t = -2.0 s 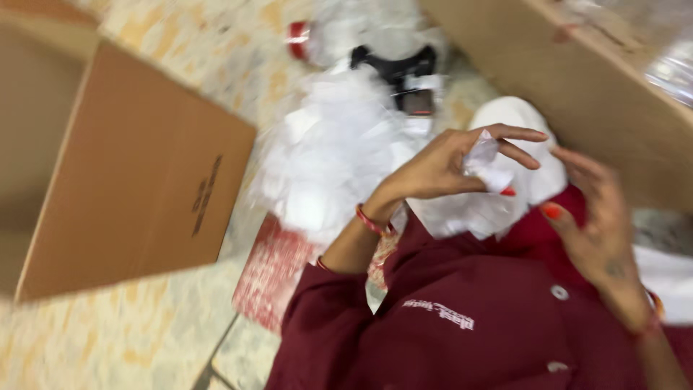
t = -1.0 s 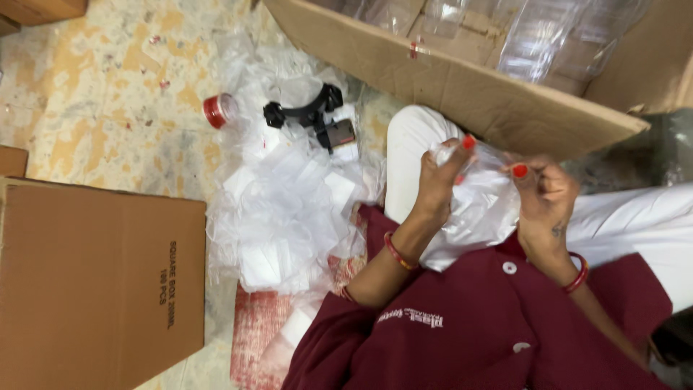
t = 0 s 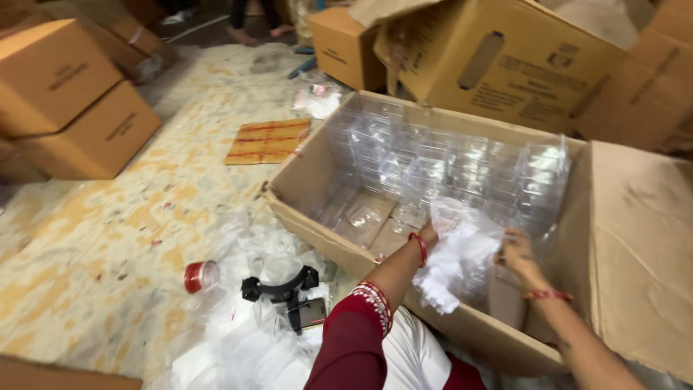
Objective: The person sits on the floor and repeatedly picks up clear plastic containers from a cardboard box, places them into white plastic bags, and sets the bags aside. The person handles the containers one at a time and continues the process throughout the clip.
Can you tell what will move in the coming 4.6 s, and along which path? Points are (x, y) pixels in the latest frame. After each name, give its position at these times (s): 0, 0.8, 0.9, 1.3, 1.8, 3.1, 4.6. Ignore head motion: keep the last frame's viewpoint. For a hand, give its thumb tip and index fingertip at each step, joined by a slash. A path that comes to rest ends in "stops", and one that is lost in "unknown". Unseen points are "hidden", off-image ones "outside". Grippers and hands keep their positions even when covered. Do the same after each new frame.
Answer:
bunch of white plastic bags: (455, 255) outside outside outside outside outside (445, 245)
clear container in a bag: (471, 271) outside (257, 380) hidden hidden hidden hidden
left hand: (471, 219)/(464, 217) (302, 364)/(309, 352) (219, 364)/(221, 356) (207, 362)/(192, 371) (375, 378)/(380, 348) (422, 363)/(423, 353) (463, 241)/(465, 237)
right hand: (500, 236)/(499, 220) (497, 375)/(489, 367) (530, 380)/(520, 369) (534, 387)/(527, 378) outside/(401, 363) (476, 375)/(472, 372) (501, 238)/(503, 229)

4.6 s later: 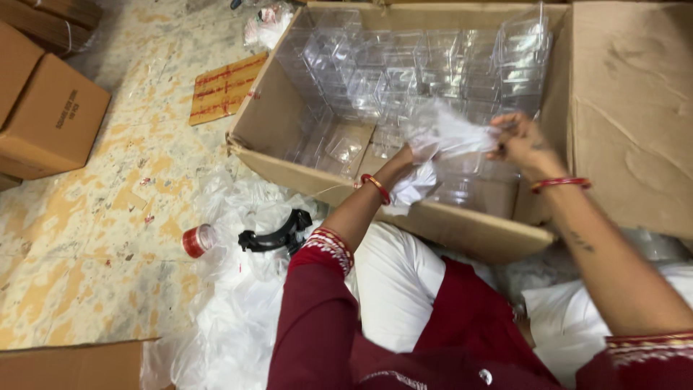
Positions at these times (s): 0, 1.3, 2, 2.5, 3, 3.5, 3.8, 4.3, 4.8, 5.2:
bunch of white plastic bags: (433, 152) (382, 384) (161, 360) (339, 300) (468, 306) (513, 310) (494, 314) (431, 333) (496, 311) (462, 322)
clear container in a bag: (460, 168) (401, 334) hidden hidden hidden (347, 312) hidden hidden hidden hidden
left hand: (451, 144)/(453, 139) (377, 334)/(383, 332) (166, 268)/(178, 272) (343, 258)/(355, 251) (456, 270)/(478, 260) (341, 277)/(338, 266) (260, 280)/(264, 264) (416, 296)/(421, 270) (108, 356)/outside (298, 321)/(283, 286)
right hand: (490, 130)/(491, 120) (435, 284)/(427, 261) (485, 283)/(479, 269) (432, 301)/(426, 266) (475, 295)/(482, 289) (519, 287)/(523, 274) (485, 310)/(483, 292) (431, 324)/(425, 324) (511, 302)/(518, 319) (471, 311)/(467, 315)

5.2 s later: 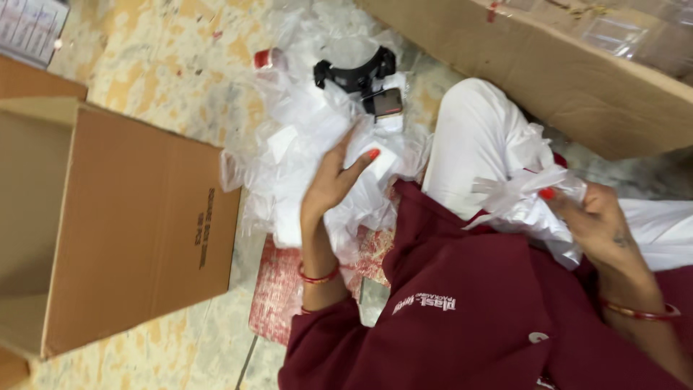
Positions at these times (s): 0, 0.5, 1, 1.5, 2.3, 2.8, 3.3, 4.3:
bunch of white plastic bags: (533, 204) (520, 185) (527, 189) (525, 187) (519, 197) (555, 190) (503, 42) (545, 164)
clear container in a bag: hidden (613, 37) (613, 37) (613, 37) (613, 37) (613, 37) (585, 66) (583, 193)
left hand: (373, 153)/(360, 119) (493, 135)/(508, 141) (495, 152)/(516, 134) (524, 151)/(515, 153) (523, 155)/(523, 163) (537, 119)/(551, 136) (603, 12)/(575, 18) (565, 95)/(590, 95)
right hand: (549, 195)/(541, 198) (535, 194)/(544, 156) (544, 180)/(562, 128) (539, 162)/(546, 163) (548, 168)/(542, 174) outside/(683, 140) (639, 23)/(645, 10) (674, 122)/(653, 123)

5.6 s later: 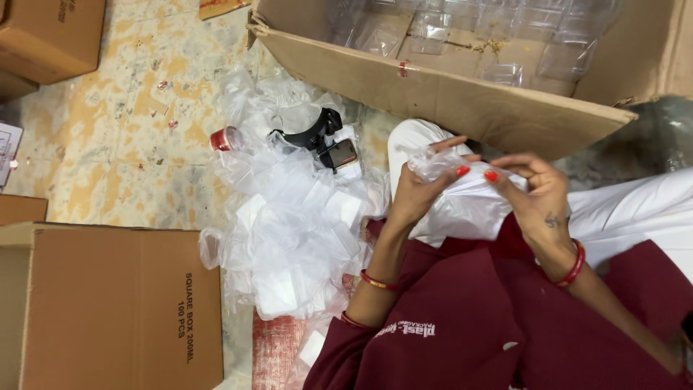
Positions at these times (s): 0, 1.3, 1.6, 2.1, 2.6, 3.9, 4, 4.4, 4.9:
bunch of white plastic bags: (460, 200) (480, 56) (448, 124) (490, 53) (452, 137) (307, 210) (324, 215) (357, 234) (304, 37)
clear container in a bag: (501, 75) (501, 75) (497, 106) (516, 24) (495, 104) (355, 285) (366, 273) hidden hidden
left hand: (460, 174)/(461, 143) (492, 14)/(485, 18) (468, 101)/(460, 106) (498, 22)/(484, 45) (406, 122)/(411, 115) (314, 153)/(323, 163) (351, 179)/(337, 192) (401, 209)/(389, 211) outside/(358, 7)
right hand: (487, 176)/(491, 159) (535, 25)/(528, 14) (515, 93)/(509, 87) (538, 36)/(538, 17) (535, 92)/(542, 84) (451, 245)/(439, 247) (449, 257)/(435, 251) (487, 232)/(470, 214) (594, 78)/(581, 68)

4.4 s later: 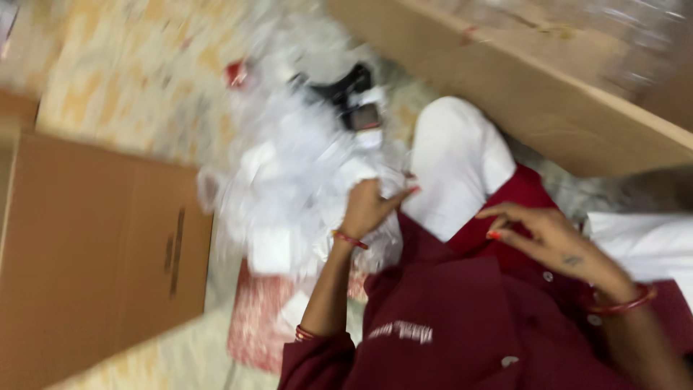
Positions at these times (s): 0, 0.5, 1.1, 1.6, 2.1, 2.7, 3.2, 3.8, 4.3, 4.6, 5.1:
bunch of white plastic bags: (363, 206) outside outside outside (341, 10) (342, 12) (351, 12) (492, 125) (457, 243) (446, 243) (424, 232)
small clear plastic container: hidden (483, 71) (483, 71) (479, 73) (547, 92) (585, 97) stops
clear square container base: hidden hidden hidden hidden hidden (627, 88) (611, 67) (596, 78) (501, 197) (477, 195) (486, 194)
clear square lid: hidden hidden hidden hidden hidden (633, 86) (617, 65) (640, 85) (526, 203) (555, 208) (539, 209)
left hand: (414, 191)/(400, 190) outside outside outside outside outside outside (594, 130)/(596, 79) (508, 233)/(509, 179) (466, 189)/(487, 200) (484, 192)/(471, 209)
right hand: (493, 234)/(481, 212) (652, 98)/(641, 83) (478, 45)/(477, 9) (466, 98)/(483, 71) (568, 123)/(548, 93) (625, 87)/(606, 82) (611, 77)/(600, 76) (666, 72)/(638, 39) (521, 225)/(540, 159) (604, 202)/(547, 162) (571, 202)/(534, 167)

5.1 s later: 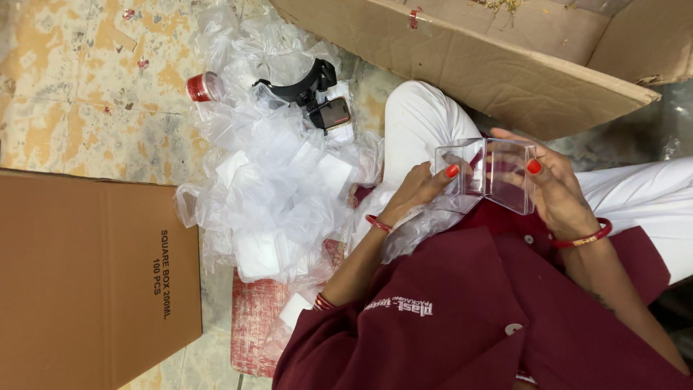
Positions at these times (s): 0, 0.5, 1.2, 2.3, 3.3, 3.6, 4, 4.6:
bunch of white plastic bags: (406, 217) (406, 223) (413, 215) (414, 223) (440, 210) (432, 214) (425, 216) (423, 221)
clear square container base: (459, 170) (471, 176) (487, 176) (484, 175) (464, 167) (445, 154) (439, 156) (455, 178)
clear square lid: (509, 175) (505, 179) (504, 175) (499, 175) (490, 184) (464, 171) (464, 166) (533, 164)
left hand: (455, 168)/(448, 187) (472, 179)/(438, 201) (488, 179)/(473, 181) (471, 170)/(468, 189) (458, 155)/(470, 138) (441, 170)/(475, 162) (427, 169)/(462, 164) (423, 159)/(459, 164)
right hand: (535, 163)/(499, 136) (523, 170)/(500, 137) (509, 170)/(494, 135) (512, 161)/(498, 129) (474, 213)/(512, 147) (445, 213)/(461, 162) (457, 199)/(470, 159) (564, 174)/(526, 124)

